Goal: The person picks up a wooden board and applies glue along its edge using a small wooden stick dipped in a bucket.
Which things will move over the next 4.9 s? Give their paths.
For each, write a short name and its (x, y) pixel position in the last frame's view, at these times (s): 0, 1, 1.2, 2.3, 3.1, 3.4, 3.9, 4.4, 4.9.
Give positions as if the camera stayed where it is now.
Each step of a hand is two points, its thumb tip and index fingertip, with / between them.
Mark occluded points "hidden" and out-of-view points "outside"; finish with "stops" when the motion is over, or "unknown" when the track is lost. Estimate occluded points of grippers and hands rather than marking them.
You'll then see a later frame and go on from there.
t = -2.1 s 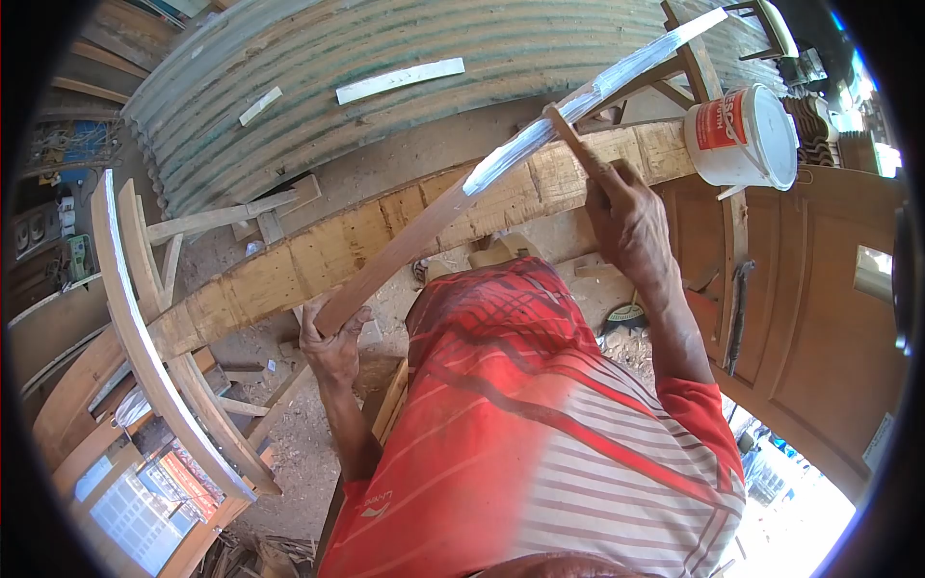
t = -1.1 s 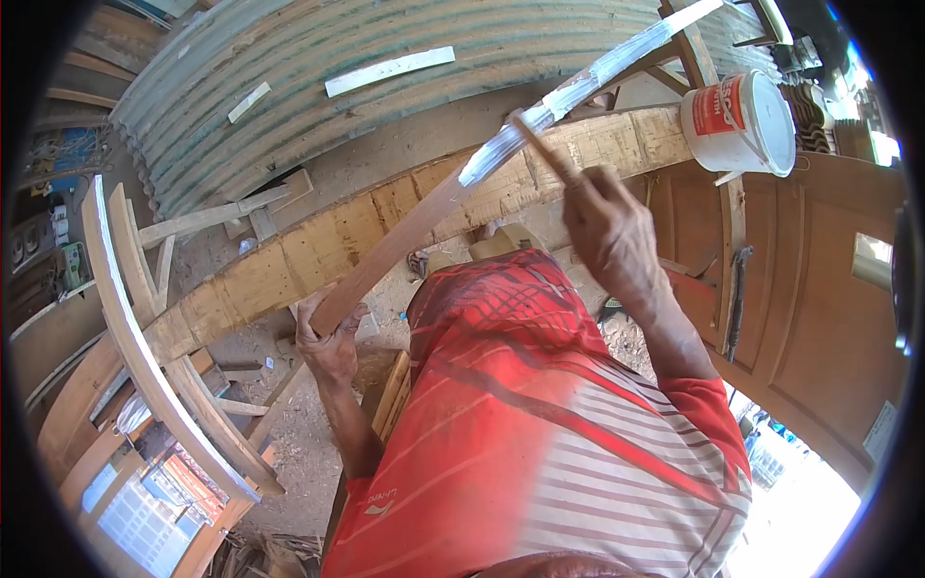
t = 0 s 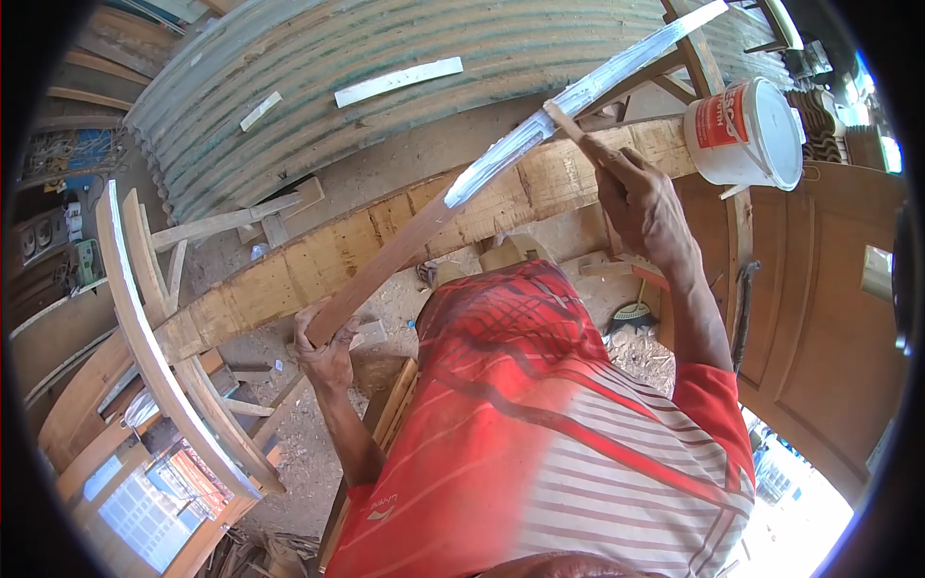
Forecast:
curved wooden board: (499, 160) (491, 163) (483, 168) (507, 179) (501, 159) (500, 159) (499, 157) (496, 164) (458, 188)
small wooden stick: (578, 137) (473, 222) (563, 165) (555, 217) (629, 112) (625, 97) (634, 88) (530, 175) (398, 280)
left hand: (354, 322)/(324, 307) (355, 318)/(326, 300) (358, 321)/(328, 302) (372, 336)/(349, 321) (355, 324)/(327, 303) (353, 322)/(326, 302) (353, 322)/(327, 302) (355, 321)/(328, 302) (356, 317)/(328, 291)
right hand: (610, 164)/(597, 130) (517, 266)/(491, 222) (580, 198)/(573, 167) (596, 206)/(587, 201) (641, 146)/(637, 116) (646, 131)/(636, 100) (654, 116)/(647, 88) (564, 215)/(545, 178) (441, 316)/(414, 285)

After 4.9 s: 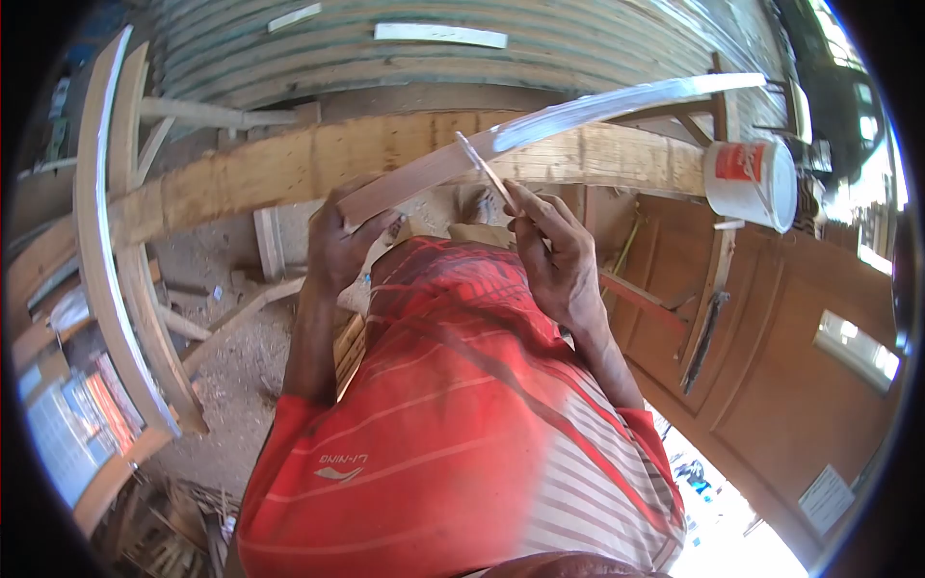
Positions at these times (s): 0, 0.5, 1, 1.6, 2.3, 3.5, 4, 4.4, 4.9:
curved wooden board: (556, 118) (539, 122) (526, 127) (525, 129) (533, 125) (535, 127) (567, 110) (568, 105) (565, 101)
small wooden stick: (490, 173) (378, 218) (369, 235) (377, 209) (384, 234) (738, 185) (766, 191) (781, 195) (793, 198)
left hand: (393, 214)/(369, 178) (382, 218)/(375, 191) (386, 219)/(374, 189) (388, 217)/(375, 187) (389, 218)/(377, 187) (385, 215)/(373, 185) (381, 217)/(357, 190) stops
right hand: (522, 223)/(508, 183) (433, 269)/(395, 232) (419, 280)/(371, 241) (417, 263)/(381, 216) (425, 280)/(392, 239) (734, 206)/(743, 188) (765, 186)/(760, 182) (759, 191)/(758, 183) (802, 214)/(794, 212)

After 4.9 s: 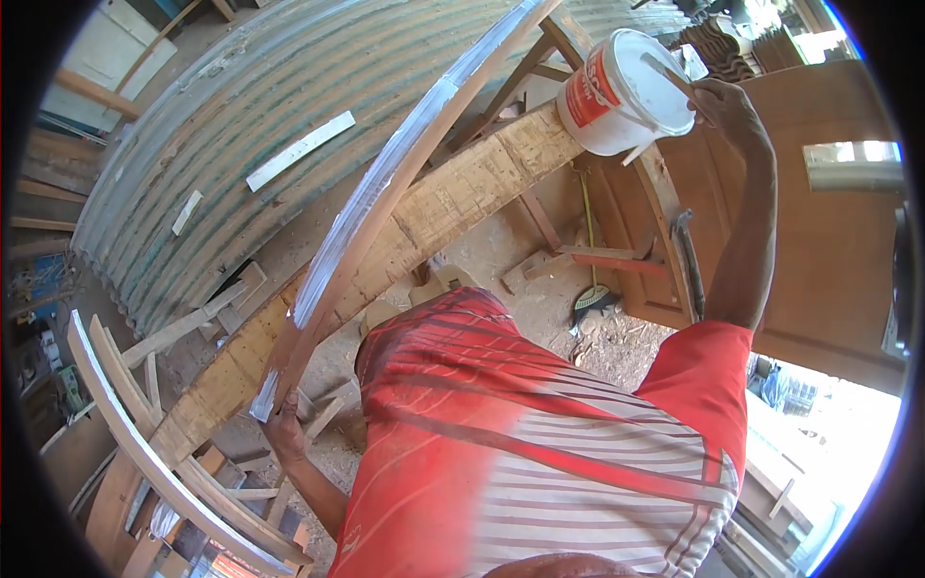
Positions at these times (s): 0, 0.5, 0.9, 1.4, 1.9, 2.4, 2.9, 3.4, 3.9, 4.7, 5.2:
curved wooden board: (379, 182) (329, 259) (306, 287) (292, 304) (301, 297) (299, 301) (305, 291) (310, 288) (305, 293) (307, 288) (312, 282)
small wooden stick: (673, 79) (386, 305) (312, 350) (290, 377) (267, 417) (282, 395) (289, 373) (317, 304) (293, 388) (294, 372) (293, 368)
right hand: (695, 91)/(687, 92) (405, 332)/(389, 300) (350, 374)/(317, 355) (332, 404)/(296, 389) (311, 439)/(276, 428) (328, 418)/(276, 400) (328, 393)/(296, 377) (351, 335)/(327, 310) (338, 410)/(288, 397) (336, 393)/(296, 379) (335, 391)/(299, 377)

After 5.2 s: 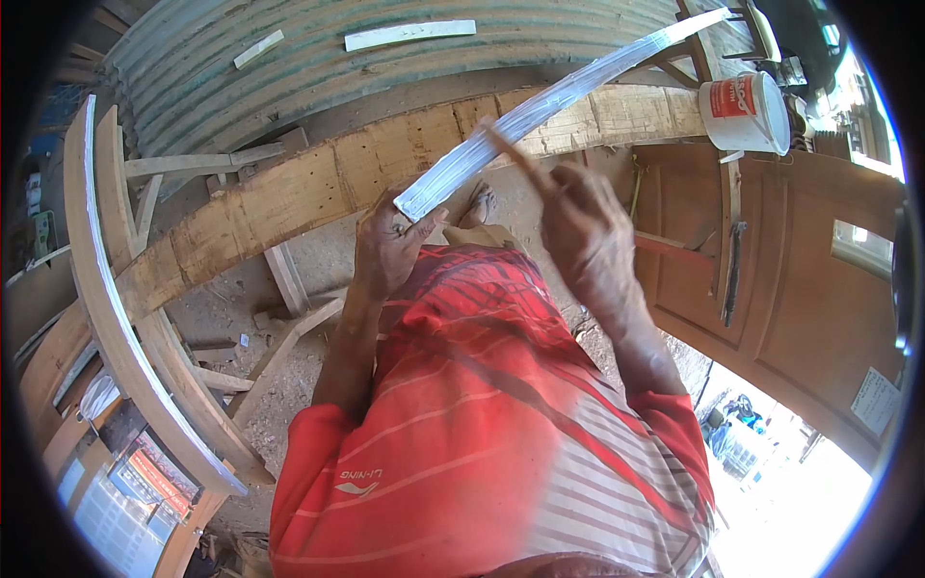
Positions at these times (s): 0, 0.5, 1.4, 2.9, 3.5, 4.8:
small wooden stick: (517, 158) (537, 147) hidden (738, 92) (599, 98) (500, 180)
left hand: (440, 214)/(424, 183) (438, 215)/(424, 184) (426, 213)/(394, 200) (433, 212)/(409, 198) (442, 213)/(422, 191) (439, 217)/(421, 186)
right hand: (555, 204)/(533, 167) (573, 194)/(555, 155) (759, 116)/(757, 116) (754, 117)/(742, 99) (634, 138)/(617, 105) (541, 226)/(509, 182)

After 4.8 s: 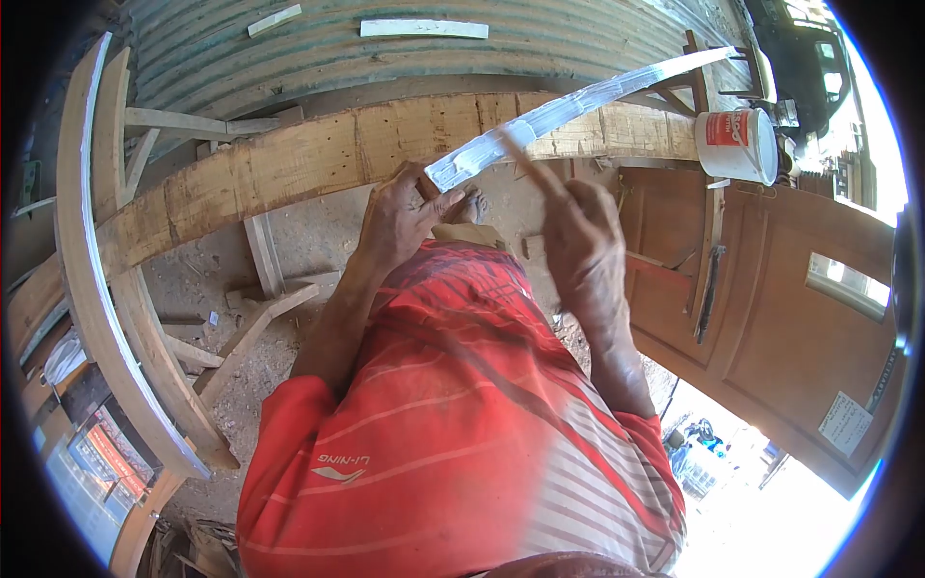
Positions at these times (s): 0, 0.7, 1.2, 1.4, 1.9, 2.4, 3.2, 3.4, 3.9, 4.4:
curved wooden board: (593, 97) (594, 98) (591, 98) (591, 97) (586, 99) (572, 103) (576, 98) (572, 97) (579, 93) (569, 98)
small wooden stick: (529, 165) (489, 178) (601, 125) (639, 114) (623, 113) (682, 92) (693, 83) (705, 72) (705, 66) (696, 72)
left hand: (456, 197)/(440, 166) (456, 194)/(442, 164) (456, 193)/(441, 166) (452, 194)/(439, 168) (453, 191)/(441, 163) (441, 200)/(415, 175) (436, 198)/(412, 189) (434, 198)/(409, 193) (442, 198)/(411, 188) (427, 203)/(401, 193)
right hand: (559, 213)/(540, 166) (519, 237)/(505, 179) (612, 167)/(609, 131) (644, 148)/(639, 116) (636, 149)/(631, 115) (688, 119)/(685, 97) (700, 104)/(698, 82) (712, 94)/(709, 75) (714, 84)/(710, 70) (704, 94)/(700, 79)

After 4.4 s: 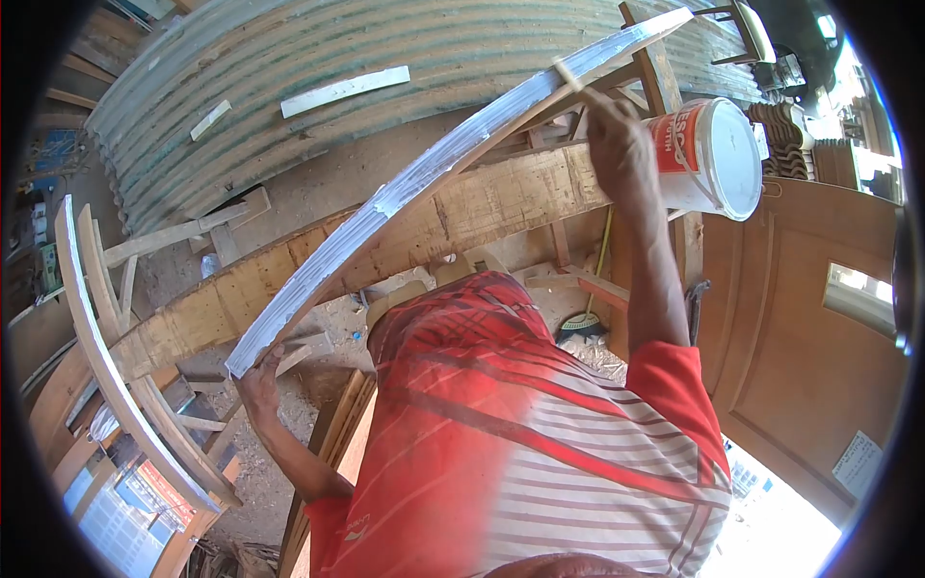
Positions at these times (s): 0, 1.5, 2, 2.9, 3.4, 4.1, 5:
curved wooden board: (434, 171) (407, 189) (403, 193) (343, 245) (349, 238) (404, 193) (408, 185)
small wooden stick: (575, 84) (509, 157) (295, 320) (283, 352) (305, 324) (487, 164) (485, 190)
right hand: (595, 116)/(585, 92) (525, 197)/(516, 163) (353, 356)/(303, 327) (322, 394)/(282, 363) (348, 369)/(310, 344) (509, 208)/(496, 176) (491, 219)/(490, 199)

